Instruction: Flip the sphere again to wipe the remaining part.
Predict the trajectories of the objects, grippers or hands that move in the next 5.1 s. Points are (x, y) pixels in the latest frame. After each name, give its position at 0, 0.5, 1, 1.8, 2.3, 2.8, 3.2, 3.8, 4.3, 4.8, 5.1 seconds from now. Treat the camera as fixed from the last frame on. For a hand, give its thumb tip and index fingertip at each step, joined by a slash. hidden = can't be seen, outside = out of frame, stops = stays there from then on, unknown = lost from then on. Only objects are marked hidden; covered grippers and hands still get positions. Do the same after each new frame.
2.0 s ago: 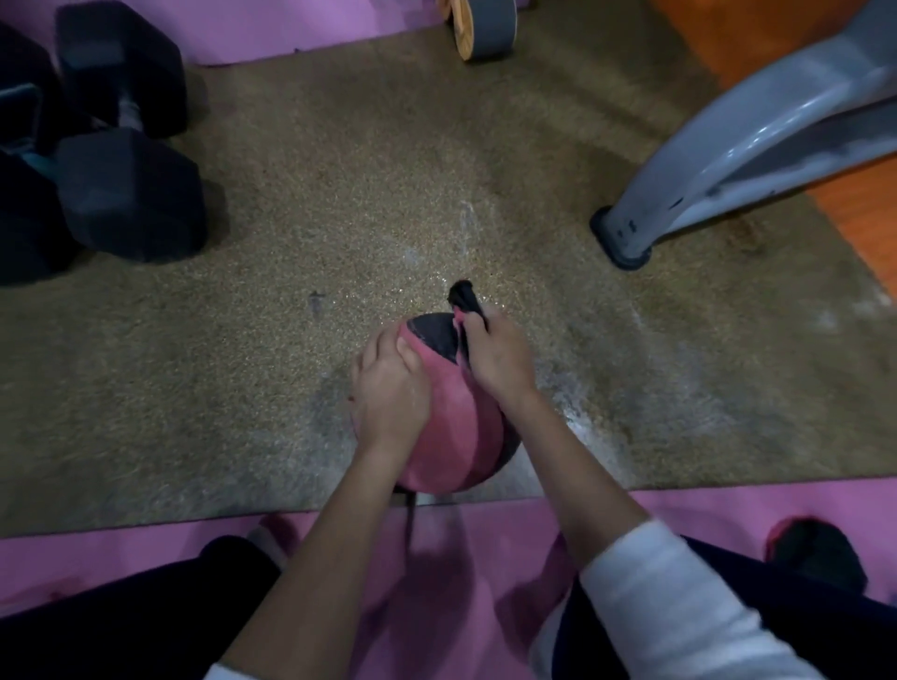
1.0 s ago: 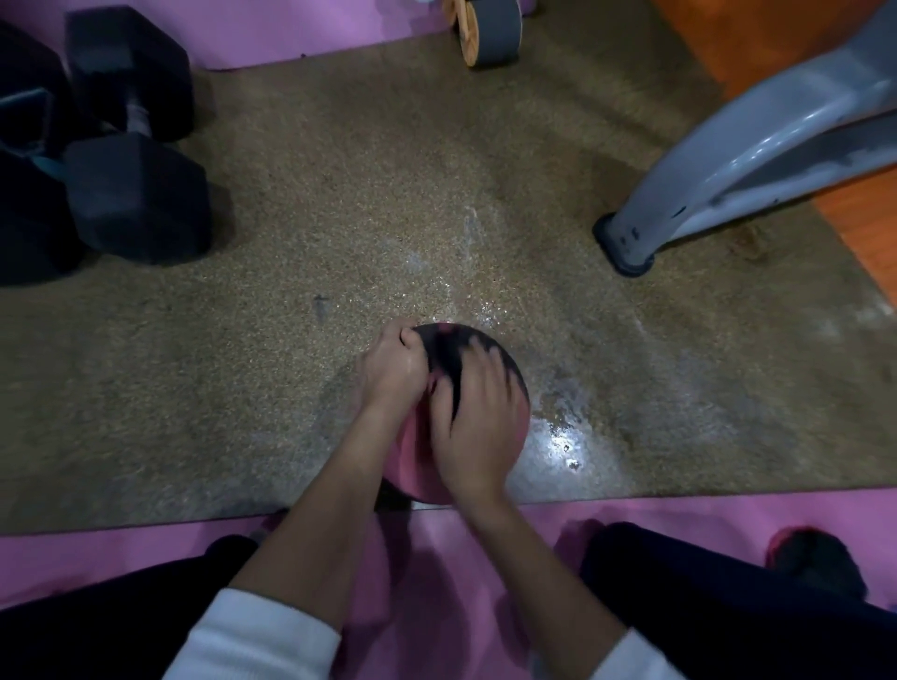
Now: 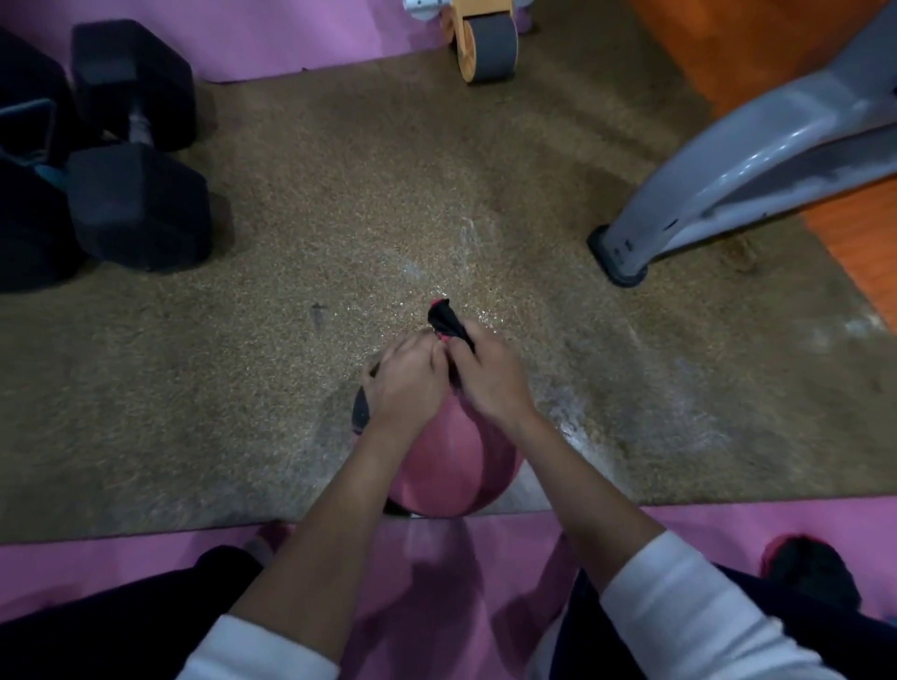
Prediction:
black and pink cloth: (451, 329) (449, 326) (470, 328) (473, 331) (447, 354) (449, 387) (418, 367) (432, 331) (418, 389) (428, 369) (471, 335)
left hand: (436, 341)/(447, 352) (423, 353)/(426, 346) (409, 365)/(393, 347) (420, 354)/(393, 351) (424, 337)/(423, 329) (436, 337)/(425, 333) (388, 346)/(392, 336) (381, 361)/(388, 350) (398, 366)/(419, 353) (413, 351)/(426, 344) (369, 377)/(399, 405)
right hand: (455, 336)/(447, 338) (455, 334)/(449, 351) (481, 327)/(475, 352) (479, 329)/(470, 353) (442, 369)/(444, 355) (442, 409)/(446, 370) (420, 387)/(416, 359) (436, 334)/(440, 349) (419, 411)/(418, 378) (436, 372)/(427, 361) (467, 329)/(471, 353)

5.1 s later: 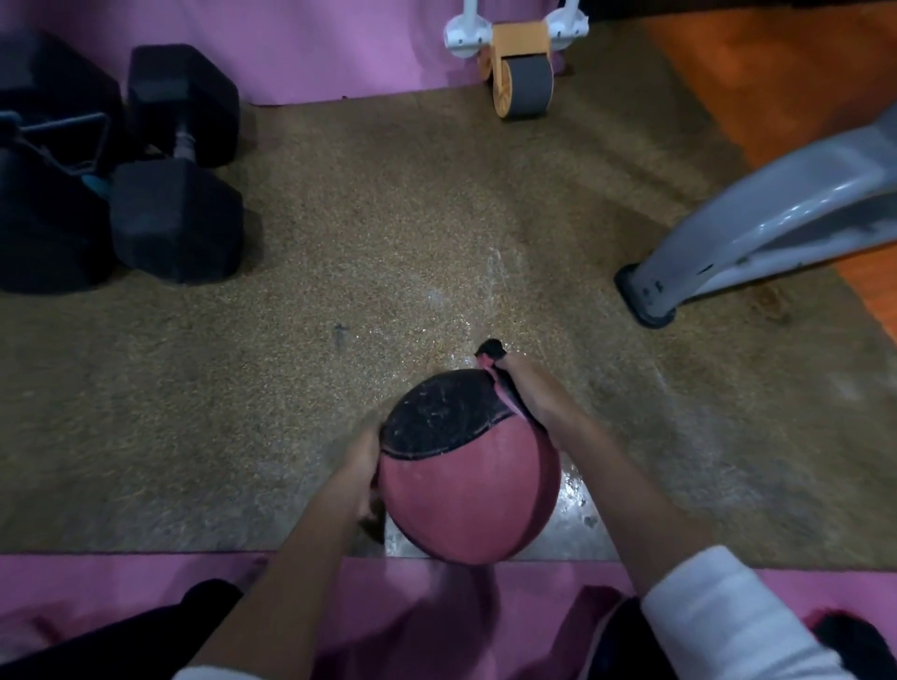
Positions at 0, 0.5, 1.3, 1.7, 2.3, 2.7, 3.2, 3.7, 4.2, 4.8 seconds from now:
pink and black medicine ball: (469, 467) (451, 434) (469, 455) (470, 455) (471, 450) (496, 468) (462, 457) (469, 464) (468, 459) (462, 443)
black and pink cloth: (499, 369) (515, 367) (463, 358) (477, 366) (478, 393) (548, 381) (490, 364) (429, 393) (515, 382) (496, 357)
left hand: (391, 405)/(419, 436) (386, 351)/(395, 350) (444, 370)/(454, 361) (450, 364)/(462, 356) (448, 371)/(468, 350) (441, 387)/(463, 418) (419, 366)/(418, 397) (416, 385)/(424, 396) (422, 372)/(424, 394) (453, 359)/(465, 347)
right hand: (496, 363)/(498, 388) (511, 367)/(495, 383) (471, 362)/(467, 369) (486, 380)/(477, 374) (479, 414)/(474, 382) (549, 377)/(532, 391) (489, 372)/(472, 377) (438, 409)/(434, 388) (516, 389)/(505, 389) (495, 367)/(488, 366)

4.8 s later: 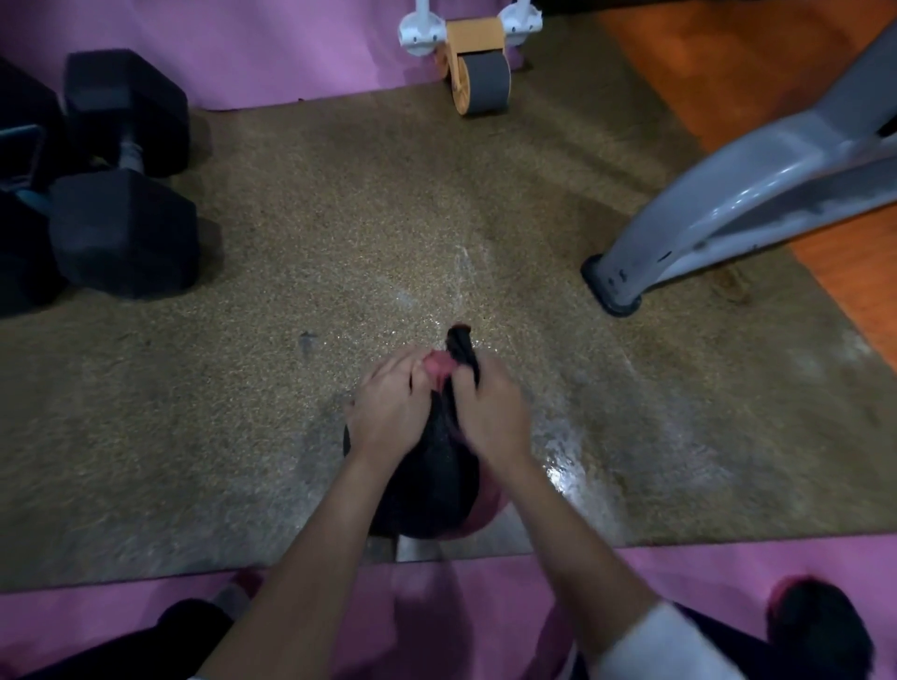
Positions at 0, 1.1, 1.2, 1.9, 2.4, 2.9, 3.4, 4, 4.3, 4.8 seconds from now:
pink and black medicine ball: (432, 446) (429, 443) (419, 439) (428, 441) (430, 439) (434, 447) (445, 445) (443, 445) (438, 449) (437, 467)
black and pink cloth: (461, 358) (487, 365) (468, 352) (483, 383) (489, 361) (448, 351) (446, 386) (526, 424) (448, 417) (444, 401)
left hand: (416, 362)/(431, 349) (361, 367)/(375, 381) (355, 364)/(353, 372) (380, 368)/(362, 370) (383, 361)/(370, 364) (423, 373)/(424, 351) (438, 366)/(412, 349) (432, 366)/(408, 348) (420, 369)/(410, 354) (382, 395)/(384, 394)
right hand: (460, 367)/(454, 367) (491, 363)/(469, 381) (467, 357)/(449, 363) (492, 385)/(475, 377) (492, 363)/(477, 368) (456, 350)/(449, 356) (443, 405)/(446, 374) (527, 428)/(512, 419) (443, 442)/(445, 394) (449, 410)/(443, 385)

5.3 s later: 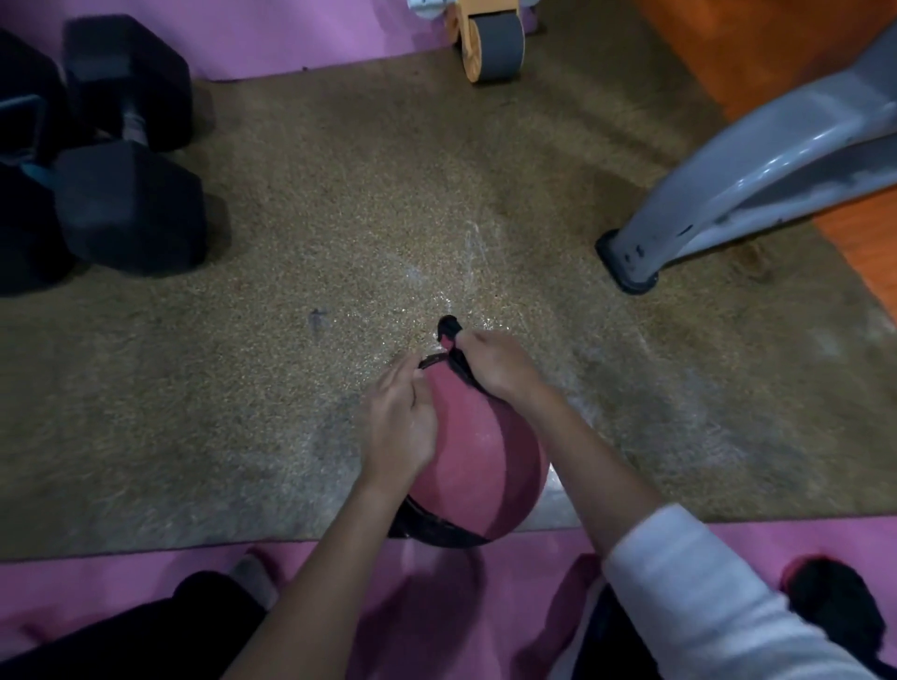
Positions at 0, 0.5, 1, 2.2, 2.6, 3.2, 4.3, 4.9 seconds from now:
pink and black medicine ball: (460, 450) (449, 460) (452, 456) (453, 455) (453, 451) (446, 434) (440, 418) (431, 418)
black and pink cloth: (455, 349) (410, 360) (443, 392) (413, 355) (506, 406) (479, 342) (502, 360) (457, 348)
left hand: (413, 371)/(415, 353) (396, 382)/(413, 361) (397, 380)/(409, 362) (401, 379)/(414, 366) (391, 373)/(395, 359) (384, 368)/(391, 364) (413, 338)/(423, 318) (435, 346)/(440, 319)
right hand: (461, 330)/(464, 360) (412, 353)/(420, 373) (448, 413)/(439, 381) (414, 353)/(426, 371) (508, 415)/(494, 389) (478, 350)/(471, 350) (504, 367)/(485, 353) (463, 366)/(449, 335)

